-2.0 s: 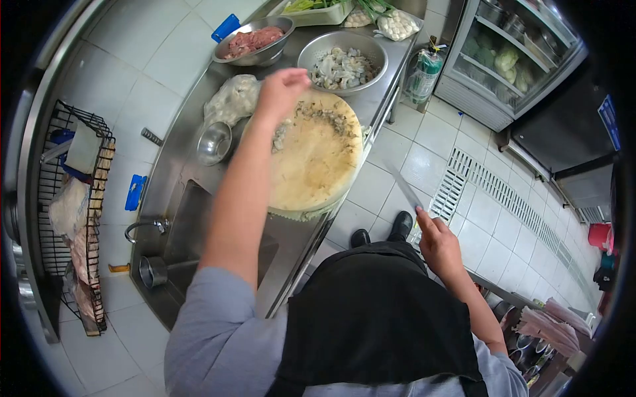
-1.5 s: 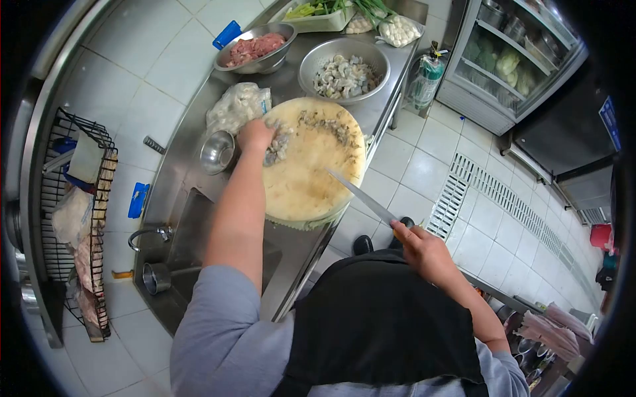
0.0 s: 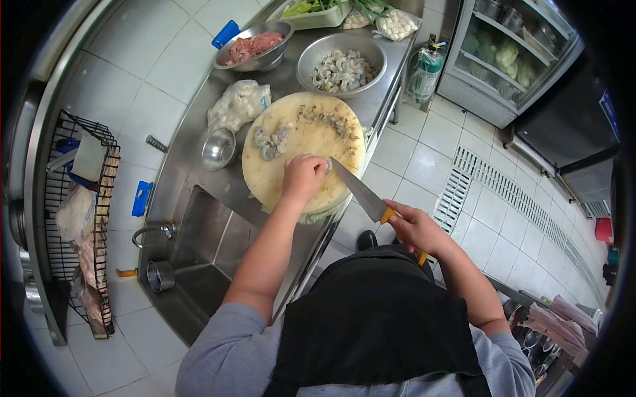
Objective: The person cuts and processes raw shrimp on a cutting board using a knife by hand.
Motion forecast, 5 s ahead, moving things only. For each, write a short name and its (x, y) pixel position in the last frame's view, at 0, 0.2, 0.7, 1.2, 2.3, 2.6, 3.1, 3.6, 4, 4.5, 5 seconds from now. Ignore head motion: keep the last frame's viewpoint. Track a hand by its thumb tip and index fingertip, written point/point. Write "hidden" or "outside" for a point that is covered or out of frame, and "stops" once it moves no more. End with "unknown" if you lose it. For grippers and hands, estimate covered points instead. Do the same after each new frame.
kitchen knife with orange handle: (374, 205) (367, 200) (374, 223) (377, 221) (379, 217) (378, 217) (353, 208) (338, 196) (361, 184) (375, 201) (375, 201)
raw grey shrimp: (328, 164) (327, 163) (328, 177) (328, 175) (310, 174) (302, 178) (307, 188) (303, 192) (278, 165) hidden hidden
left hand: (326, 166)/(323, 166) (325, 165)/(322, 165) (322, 165)/(321, 168) (322, 166)/(322, 169) (304, 172)/(295, 169) (295, 178)/(287, 175) (305, 189)/(303, 185) (304, 194)/(303, 191) (278, 169)/(277, 164) (288, 74)/(289, 65) (257, 121)/(254, 122)
right hand: (392, 218)/(384, 202) (383, 211)/(375, 196) (392, 235)/(385, 214) (397, 234)/(389, 214) (398, 229)/(392, 211) (399, 233)/(392, 212) (376, 233)/(363, 206) (368, 221)/(346, 196) (383, 202)/(372, 179) (394, 218)/(386, 194) (396, 220)/(387, 194)

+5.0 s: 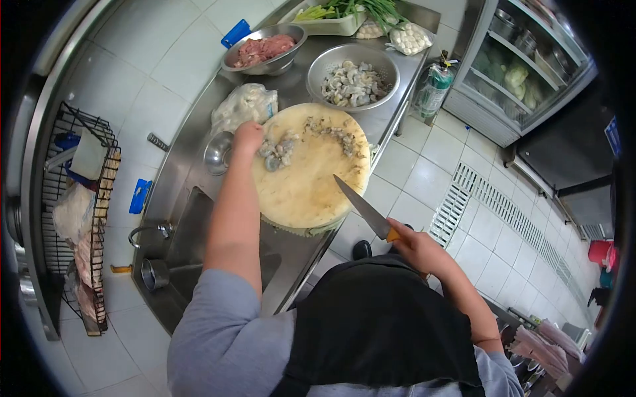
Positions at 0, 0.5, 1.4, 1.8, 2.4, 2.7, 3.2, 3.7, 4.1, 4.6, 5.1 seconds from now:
kitchen knife with orange handle: (378, 223) (378, 225) (379, 221) (373, 218) (368, 213) (367, 210) (359, 207) (361, 221) (348, 207) (362, 215) (366, 214)
raw grey shrimp: hidden (265, 145) (324, 177) (328, 171) (328, 171) (328, 171) (328, 171) (327, 181) (327, 180) stops
left hand: (263, 129)/(260, 130) (268, 150)/(261, 150) (318, 173)/(316, 172) (322, 170)/(322, 165) (324, 172)/(324, 169) (324, 171)/(323, 169) (324, 171)/(322, 170) (321, 174)/(323, 175) (322, 175)/(323, 177) (324, 174)/(320, 173) (322, 178)/(319, 179)
right hand: (397, 244)/(389, 218) (396, 245)/(390, 217) (395, 243)/(392, 217) (389, 237)/(384, 213) (383, 229)/(379, 207) (381, 227)/(377, 206) (371, 222)/(367, 201) (373, 236)/(370, 214) (360, 223)/(358, 199) (375, 235)/(373, 209) (381, 231)/(378, 208)

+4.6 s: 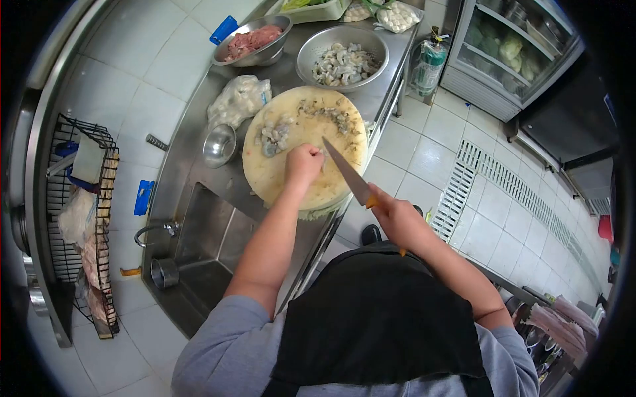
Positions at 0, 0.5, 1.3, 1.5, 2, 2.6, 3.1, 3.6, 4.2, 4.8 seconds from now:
kitchen knife with orange handle: (361, 190) (365, 189) (355, 201) (356, 206) (372, 168) (364, 171) (372, 212) (370, 205) (380, 198) (366, 192)
raw grey shrimp: (322, 160) (323, 156) (305, 171) (305, 174) (281, 178) (278, 109) hidden hidden hidden hidden
raw grey shrimp: hidden hidden hidden hidden hidden hidden hidden (269, 147) (330, 155) (328, 155)
left hand: (321, 154)/(317, 154) (319, 159)/(316, 160) (302, 170)/(298, 174) (301, 172)/(297, 177) (280, 176)/(275, 182) (278, 109)/(275, 114) (262, 105)/(258, 107) (268, 151)/(264, 149) (327, 161)/(327, 156) (326, 159)/(326, 157)
right hand: (376, 209)/(372, 184) (382, 205)/(377, 182) (376, 217)/(367, 193) (374, 218)/(364, 198) (393, 203)/(381, 174) (391, 193)/(378, 165) (394, 226)/(381, 209) (394, 221)/(382, 198) (395, 215)/(392, 191) (382, 209)/(377, 188)

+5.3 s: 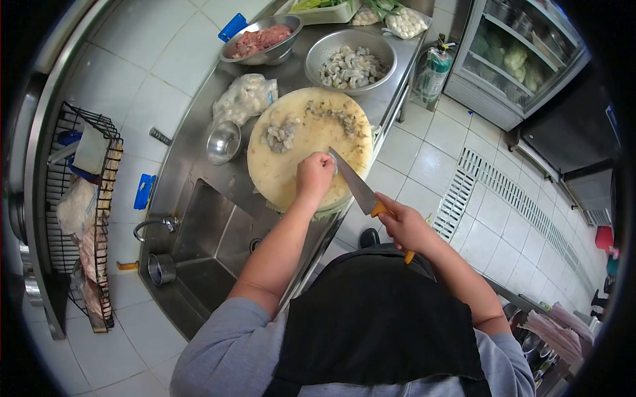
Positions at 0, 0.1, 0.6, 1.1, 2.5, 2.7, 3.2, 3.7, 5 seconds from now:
kitchen knife with orange handle: (366, 199) (362, 195) (365, 181) (370, 191) (373, 203) (373, 202) (359, 206) (354, 206) (373, 193)
raw grey shrimp: (334, 164) (334, 165) (332, 164) (333, 162) (325, 173) (316, 177) (314, 182) (312, 184) hidden
left hand: (332, 160)/(329, 161) (331, 159)/(329, 160) (330, 158)/(326, 161) (327, 161)/(327, 163) (319, 176)/(318, 174) (309, 181)/(307, 179) (307, 186)/(307, 182) (306, 189)/(306, 184) (291, 70)/(290, 67)
right hand: (382, 216)/(377, 196) (376, 213)/(373, 193) (378, 201)/(379, 178) (382, 209)/(382, 186) (391, 221)/(388, 197) (391, 221)/(388, 197) (382, 225)/(371, 201) (380, 227)/(367, 201) (401, 219)/(387, 189)

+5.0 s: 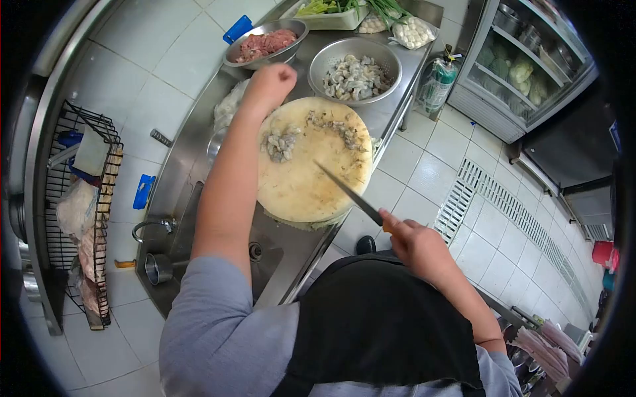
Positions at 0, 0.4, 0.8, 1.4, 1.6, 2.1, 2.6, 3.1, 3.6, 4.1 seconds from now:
kitchen knife with orange handle: (370, 211) (376, 199) (371, 204) (373, 210) (376, 211) (377, 215) (373, 213) (372, 222) (376, 246) (379, 233)
raw grey shrimp: hidden hidden (294, 131) (319, 178) (314, 179) (335, 169) (335, 169) (334, 172) stops
left hand: (293, 81)/(293, 77) (278, 140)/(276, 139) (292, 135)/(287, 133) (320, 183)/(316, 170) (319, 184)/(318, 177) (335, 170)/(331, 169) (332, 170)/(330, 168) (332, 170)/(329, 169) (329, 169)/(326, 169) (330, 172)/(325, 174)
right hand: (396, 239)/(384, 208) (400, 225)/(387, 201) (393, 228)/(382, 204) (391, 236)/(386, 206) (392, 237)/(389, 208) (392, 238)/(390, 213) (389, 232)/(384, 210) (388, 240)/(382, 218) (399, 261)/(391, 237) (397, 254)/(392, 230)

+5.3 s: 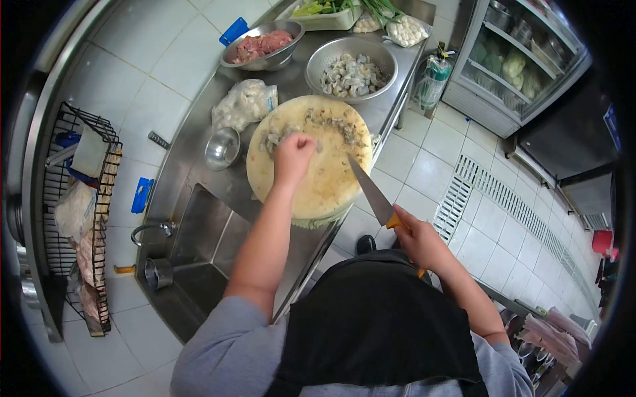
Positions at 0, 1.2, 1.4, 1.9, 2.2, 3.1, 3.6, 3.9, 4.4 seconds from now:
kitchen knife with orange handle: (383, 209) (380, 208) (377, 214) (380, 211) (379, 212) (366, 205) (367, 216) (374, 233) (374, 221)
raw grey shrimp: hidden (320, 158) (320, 157) (326, 158) (322, 165) (326, 164) (324, 173) stops
left hand: (312, 143)/(311, 142) (307, 157)/(306, 153) (310, 163)/(311, 157) (320, 162)/(318, 157) (322, 157)/(324, 154) (323, 165)/(321, 163) (321, 167)/(321, 169) (320, 167)/(320, 169) (322, 169)/(318, 163)
right hand: (397, 233)/(395, 210) (400, 229)/(396, 204) (394, 234)/(390, 210) (398, 232)/(395, 206) (398, 232)/(394, 206) (382, 221)/(376, 201) (386, 232)/(377, 211) (395, 245)/(385, 223) (395, 237)/(385, 215)

